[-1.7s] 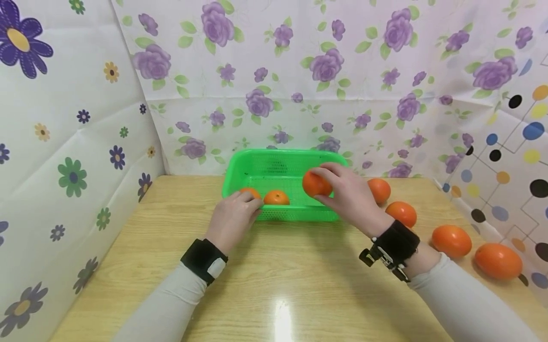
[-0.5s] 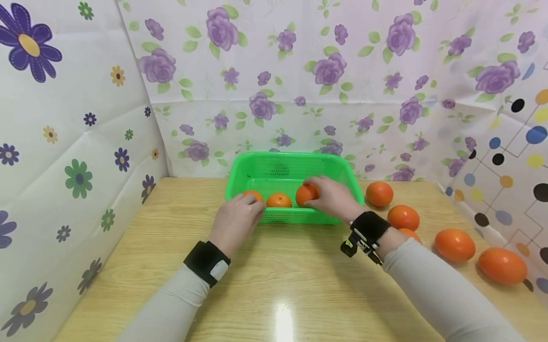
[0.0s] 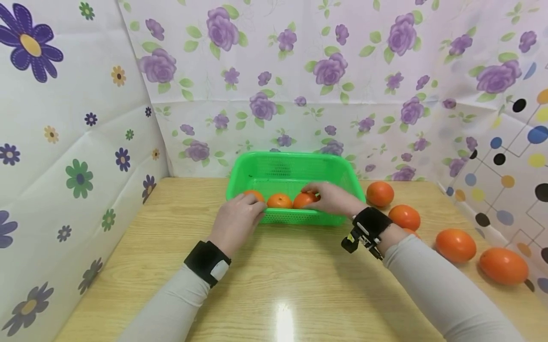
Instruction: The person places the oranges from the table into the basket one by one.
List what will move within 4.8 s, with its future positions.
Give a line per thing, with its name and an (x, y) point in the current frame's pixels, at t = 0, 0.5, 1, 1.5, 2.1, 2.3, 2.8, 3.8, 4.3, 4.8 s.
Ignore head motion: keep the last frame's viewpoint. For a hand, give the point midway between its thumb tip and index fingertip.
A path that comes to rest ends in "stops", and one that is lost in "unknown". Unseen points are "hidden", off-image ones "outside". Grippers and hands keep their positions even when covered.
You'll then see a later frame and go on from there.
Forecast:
right hand: (299, 199) (298, 200) (298, 199) (301, 190) (306, 195) (311, 198) (335, 203) (367, 220) (373, 229) (377, 233)

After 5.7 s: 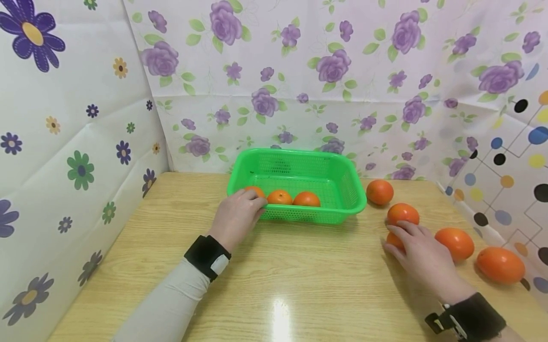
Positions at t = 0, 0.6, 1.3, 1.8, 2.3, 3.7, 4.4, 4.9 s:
orange: (402, 240) (403, 240) (399, 240) (396, 239) (392, 235) (375, 210) (349, 190) (341, 188)
right hand: (380, 234) (381, 237) (378, 237) (375, 234) (370, 231) (356, 210) (333, 191) (325, 190)

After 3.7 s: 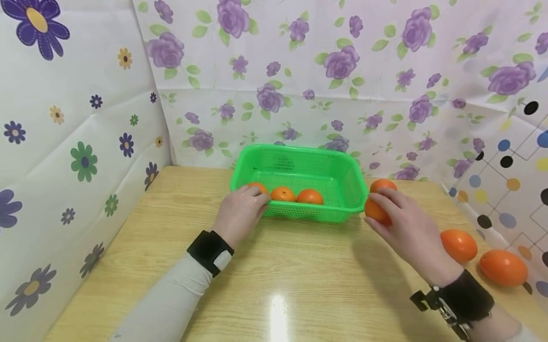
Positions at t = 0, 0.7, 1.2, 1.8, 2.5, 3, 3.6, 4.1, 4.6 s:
orange: (381, 210) (355, 189) (347, 187) (338, 194) (338, 201) stops
right hand: (361, 209) (338, 190) (330, 188) (323, 194) (324, 200) (324, 199) (342, 186) (358, 199) (365, 196)

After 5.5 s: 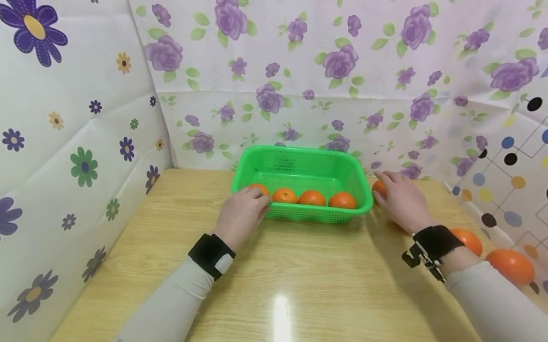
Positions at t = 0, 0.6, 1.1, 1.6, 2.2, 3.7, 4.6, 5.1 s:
orange: (385, 192) (385, 192) (385, 192) (384, 191) (384, 191) (385, 176) (345, 193) (343, 186)
right hand: (369, 182) (368, 180) (366, 180) (368, 185) (367, 187) (370, 174) (332, 192) (331, 187)

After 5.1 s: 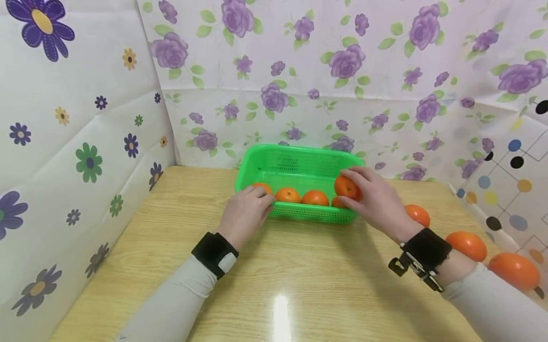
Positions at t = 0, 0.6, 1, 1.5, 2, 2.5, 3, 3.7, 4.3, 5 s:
orange: (348, 186) (338, 188) (341, 183) (339, 178) (340, 178) (340, 179) (340, 187) stops
right hand: (335, 187) (325, 188) (328, 183) (325, 179) (325, 179) (327, 179) (325, 185) (328, 182) (331, 188) (335, 197)

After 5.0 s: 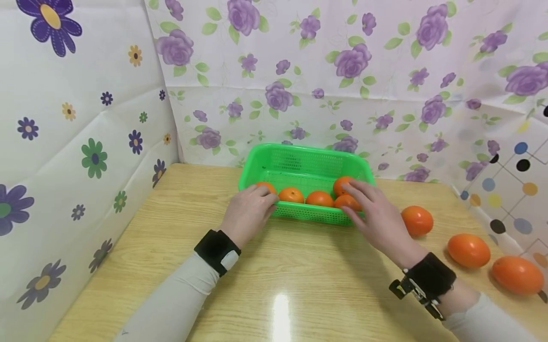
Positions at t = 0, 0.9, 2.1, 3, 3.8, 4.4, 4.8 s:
right hand: (338, 198) (377, 198) (396, 195) (395, 201) (394, 203) (391, 203) (389, 207)

